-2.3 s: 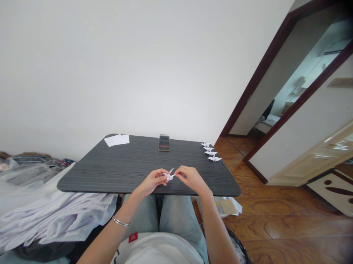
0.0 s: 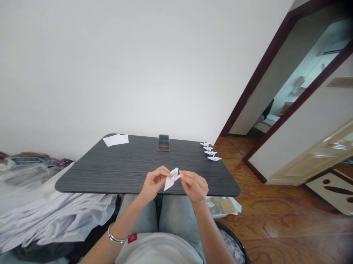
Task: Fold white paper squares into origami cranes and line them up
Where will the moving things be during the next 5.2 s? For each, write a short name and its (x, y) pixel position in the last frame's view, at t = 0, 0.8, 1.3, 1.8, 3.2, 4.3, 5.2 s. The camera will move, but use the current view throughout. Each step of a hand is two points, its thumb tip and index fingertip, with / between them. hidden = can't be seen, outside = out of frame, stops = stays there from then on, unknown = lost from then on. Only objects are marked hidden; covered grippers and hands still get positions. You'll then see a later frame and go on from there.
white origami crane: (173, 177) (173, 178) (173, 179) (173, 179) (174, 180) (172, 176) (169, 171)
left hand: (170, 180)/(172, 178) (170, 180)/(173, 178) (169, 180)/(172, 179) (169, 180)/(172, 180) (170, 182)/(174, 182) (172, 177)/(172, 174) (169, 173)/(169, 170)
right hand: (182, 178)/(179, 177) (180, 179)/(179, 180) (180, 178)/(180, 180) (180, 178)/(182, 181) (180, 179)/(182, 180) (179, 170)/(178, 174) (172, 176)/(170, 175)

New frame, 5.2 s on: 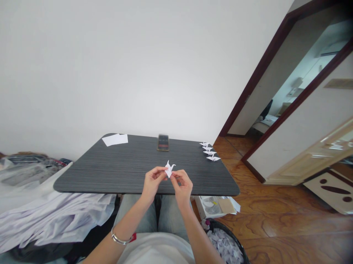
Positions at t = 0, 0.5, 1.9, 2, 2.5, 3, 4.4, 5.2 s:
left hand: (168, 173)/(168, 170) (169, 173)/(169, 170) (169, 173)/(169, 171) (169, 173)/(169, 171) (170, 174)/(169, 171) (170, 173)/(170, 171) (168, 173)/(168, 170) (163, 169)/(160, 174)
right hand: (172, 176)/(170, 175) (178, 170)/(175, 168) (178, 167)/(175, 168) (177, 167)/(174, 169) (174, 167)/(174, 170) (173, 167)/(171, 167) (170, 180)/(168, 176) (175, 179)/(172, 174)

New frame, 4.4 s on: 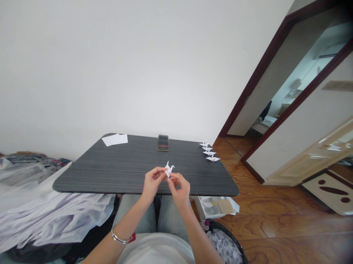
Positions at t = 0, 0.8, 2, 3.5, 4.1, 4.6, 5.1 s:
white origami crane: (168, 171) (166, 175) (166, 175) (166, 175) (167, 175) (168, 174) (169, 180)
left hand: (168, 173)/(168, 170) (163, 169)/(160, 174) (163, 168)/(159, 175) (164, 169)/(160, 175) (163, 167)/(161, 173) (163, 168)/(162, 176) (167, 176)/(166, 180)
right hand: (170, 180)/(168, 176) (175, 179)/(172, 174) (173, 174)/(173, 181) (172, 174)/(172, 181) (173, 175)/(173, 182) (176, 174)/(174, 182) (174, 172)/(171, 174)

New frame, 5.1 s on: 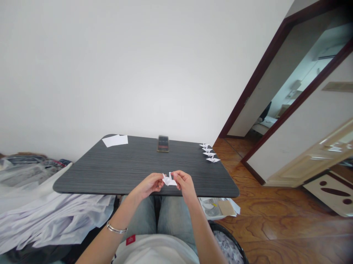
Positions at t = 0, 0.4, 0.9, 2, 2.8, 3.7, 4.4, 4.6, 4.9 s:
white origami crane: (169, 180) (171, 179) (171, 177) (168, 178) (171, 176) (215, 169) (218, 164) stops
left hand: (167, 177)/(166, 181) (164, 171)/(165, 171) (167, 177)/(168, 179) (165, 179)/(166, 180) (164, 176)/(166, 173) (160, 169)/(161, 168) stops
right hand: (174, 173)/(171, 175) (173, 172)/(174, 177) (173, 172)/(173, 177) (173, 178)/(170, 179) (180, 176)/(178, 177) (223, 169)/(222, 168) (225, 166)/(223, 164) stops

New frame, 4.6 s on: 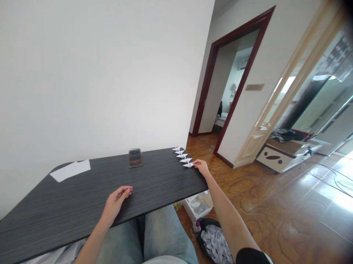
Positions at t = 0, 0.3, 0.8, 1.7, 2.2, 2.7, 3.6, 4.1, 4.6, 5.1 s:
white paper square: (80, 167) (80, 167) (80, 167) (80, 167) (80, 167) (80, 167) (80, 171) (93, 177) (94, 175) (107, 197)
white paper square: (64, 172) (64, 172) (64, 172) (64, 172) (64, 172) (64, 172) (62, 176) (74, 180) (53, 183) (54, 183)
left hand: (130, 190)/(132, 188) (130, 190)/(133, 188) (130, 190)/(132, 188) (128, 190)/(130, 189) (129, 195)/(132, 190) (125, 197)/(117, 187) (89, 180)/(86, 176) (83, 181)/(75, 178) (84, 179)/(64, 173) (101, 191)/(106, 183)
right hand: (194, 164)/(193, 164) (194, 164)/(193, 164) (195, 164)/(193, 162) (201, 167)/(198, 167) (145, 190)/(142, 185) (139, 194)/(138, 185) unknown

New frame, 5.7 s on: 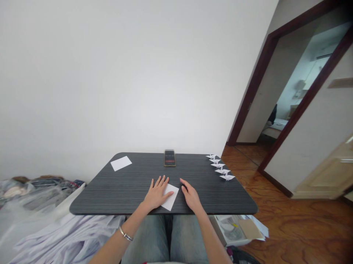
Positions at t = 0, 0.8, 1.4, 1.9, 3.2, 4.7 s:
white paper square: (168, 197) (168, 200) (174, 189) (173, 193) (174, 186) (175, 200)
left hand: (172, 192)/(170, 178) (154, 177)/(157, 172) (167, 187)/(165, 192) (166, 188)/(164, 193) (166, 189)/(163, 193) (166, 204)/(164, 207)
right hand: (184, 186)/(180, 179) (177, 207)/(173, 206) (182, 187)/(178, 185) (183, 192)/(179, 188) (181, 193)/(183, 196) (184, 206)/(189, 215)

